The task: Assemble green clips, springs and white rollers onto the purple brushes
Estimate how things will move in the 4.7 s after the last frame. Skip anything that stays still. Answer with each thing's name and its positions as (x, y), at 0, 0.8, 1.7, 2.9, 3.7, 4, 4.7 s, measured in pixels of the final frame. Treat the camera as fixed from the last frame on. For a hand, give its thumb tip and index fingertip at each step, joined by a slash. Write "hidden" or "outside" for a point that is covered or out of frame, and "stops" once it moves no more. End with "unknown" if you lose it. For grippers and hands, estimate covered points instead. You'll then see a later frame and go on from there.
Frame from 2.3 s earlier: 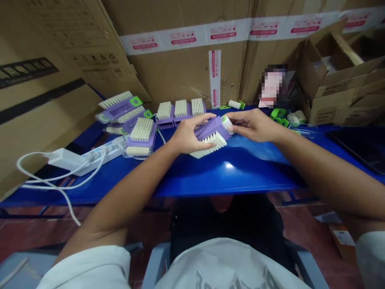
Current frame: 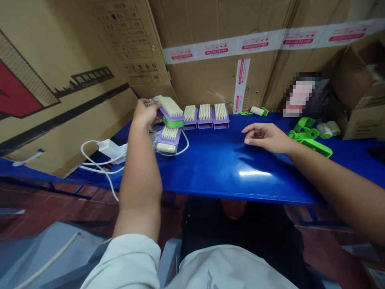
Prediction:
purple brush with green clip: (171, 111) (180, 114) (185, 113) stops
purple brush: (221, 115) (223, 116) (239, 134) (229, 135) (238, 129) (239, 126) (240, 123)
green clip: (316, 147) (316, 147) (316, 147) (267, 148) (268, 128) (267, 126) (269, 124)
left hand: (169, 97)/(155, 101) (180, 103)/(179, 107) (247, 150)/(242, 134) (217, 147)/(218, 126) (233, 144)/(230, 120) (234, 141)/(228, 119) (239, 139)/(228, 115)
right hand: (242, 145)/(242, 135) (230, 132)/(224, 126) (289, 109)/(281, 103) (266, 164)/(254, 144) (253, 148)/(249, 123) (248, 145)/(250, 119) (248, 141)/(252, 116)

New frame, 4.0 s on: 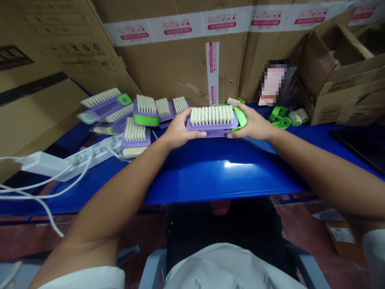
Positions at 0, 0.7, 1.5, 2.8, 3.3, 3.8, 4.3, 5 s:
purple brush: (212, 120) (212, 117) (217, 119) (220, 122) (205, 116) (204, 123) (211, 125) (204, 119)
green clip: (240, 119) (241, 116) (244, 118) (238, 132) (215, 138) (204, 145) (206, 148) hidden
spring with green plate: (246, 122) (246, 122) (246, 122) (246, 122) (246, 122) (244, 124) (234, 119) (263, 83)
left hand: (209, 138)/(202, 113) (213, 136)/(201, 109) (213, 141)/(202, 109) (216, 144)/(205, 112) (204, 131)/(186, 87) (210, 137)/(194, 93) (213, 146)/(207, 105) (201, 137)/(202, 108)
right hand: (224, 141)/(225, 112) (225, 136)/(226, 108) (256, 85)/(220, 98) (238, 97)/(224, 108) (259, 82)/(237, 94) (242, 125)/(239, 116) (236, 130)/(225, 111) (258, 104)/(253, 74)

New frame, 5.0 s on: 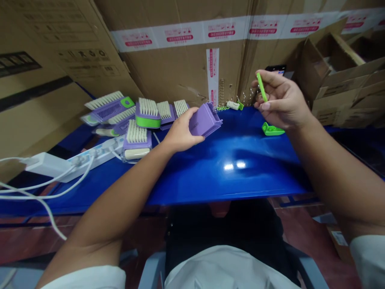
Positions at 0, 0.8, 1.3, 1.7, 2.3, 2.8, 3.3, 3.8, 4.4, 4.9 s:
purple brush: (205, 121) (210, 127) (211, 128) (210, 129) (210, 129) (208, 128) (209, 127) (210, 127) (207, 123) (208, 122)
spring with green plate: (260, 88) (230, 120) (229, 123) (227, 125) (227, 124) (223, 122) (221, 123) (219, 121) (212, 122) (213, 120)
left hand: (202, 139)/(202, 111) (204, 143)/(211, 115) (205, 145)/(211, 116) (205, 145)/(210, 117) (206, 146)/(211, 116) (206, 145)/(210, 115) (207, 144)/(209, 115) (206, 144)/(210, 115) (202, 139)/(203, 111) (203, 138)/(201, 110)
right hand: (256, 107)/(251, 79) (235, 140)/(225, 109) (230, 144)/(222, 113) (229, 147)/(220, 115) (231, 150)/(221, 113) (227, 142)/(221, 126) (227, 145)/(220, 128) (226, 150)/(216, 131) (239, 114)/(237, 95) (233, 109)/(233, 98)

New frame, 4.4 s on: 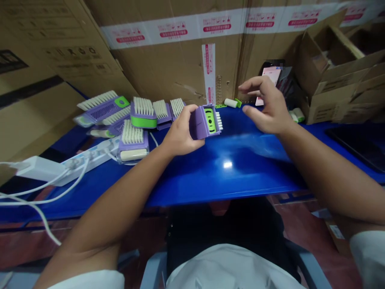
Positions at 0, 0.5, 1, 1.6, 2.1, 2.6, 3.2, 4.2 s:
spring with green plate: (210, 120) (211, 119) (217, 117) hidden hidden hidden hidden hidden
white roller in green holder: (232, 103) (230, 102) (241, 93) (227, 119) (226, 122) (226, 120) (226, 124) (220, 114)
left hand: (200, 138)/(200, 110) (201, 137)/(199, 108) (209, 139)/(203, 107) (204, 140)/(206, 113) (202, 140)/(206, 113) (202, 138)/(208, 111) (204, 141)/(209, 114) (206, 139)/(199, 107)
right hand: (237, 112)/(235, 92) (232, 107)/(231, 96) (237, 99)/(239, 80) (226, 120)/(226, 109) (224, 126)/(223, 113) (219, 127)/(223, 112) (220, 132)/(219, 118) (266, 100)/(263, 94)

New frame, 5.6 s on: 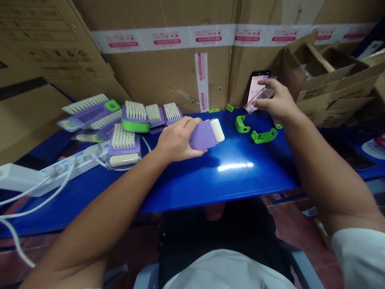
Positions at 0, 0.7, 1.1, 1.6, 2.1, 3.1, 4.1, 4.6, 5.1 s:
purple brush: (203, 135) (203, 134) (204, 137) (197, 145) (193, 153) (189, 113) stops
purple brush: (172, 113) (172, 113) (172, 113) (172, 113) (173, 116) (211, 137) (206, 133) (183, 114) (192, 120)
white roller in green holder: (217, 130) (217, 128) (217, 135) (210, 145) (207, 155) hidden hidden hidden hidden
clear plastic cover: hidden (219, 128) (220, 136) (212, 146) (210, 158) hidden hidden hidden hidden
green clip: (242, 124) (242, 124) (242, 124) (242, 124) (242, 124) hidden (232, 133) (230, 133) (227, 136)
left hand: (201, 149)/(200, 122) (200, 147)/(199, 121) (205, 152)/(204, 125) (209, 159)/(200, 150) (195, 162)/(210, 147) (212, 158)/(206, 126) (202, 149)/(200, 124) (195, 126)/(188, 114) (193, 128)/(184, 106)

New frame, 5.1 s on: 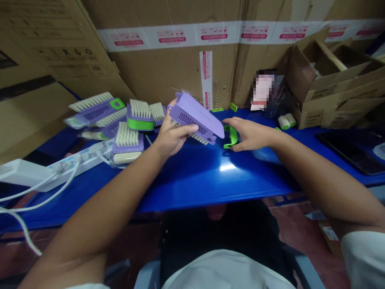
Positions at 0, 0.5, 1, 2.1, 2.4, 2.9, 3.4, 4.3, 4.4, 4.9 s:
purple brush: (196, 119) (210, 114) (205, 140) (208, 134) (208, 135) (209, 136) (212, 138) stops
green clip: (231, 136) (230, 145) (230, 145) (231, 132) (231, 134) (232, 135) (234, 138) (234, 141) stops
left hand: (196, 128)/(188, 105) (205, 137)/(192, 99) (205, 149)/(209, 131) (204, 151)/(202, 123) (204, 151)/(203, 124) (205, 149)/(204, 125) (209, 151)/(207, 128) (211, 148)/(208, 128) stops
right hand: (230, 148)/(218, 126) (223, 141)/(220, 109) (225, 134)/(215, 129) (222, 150)/(214, 122) (223, 152)/(214, 124) (224, 152)/(214, 126) (226, 153)/(215, 130) stops

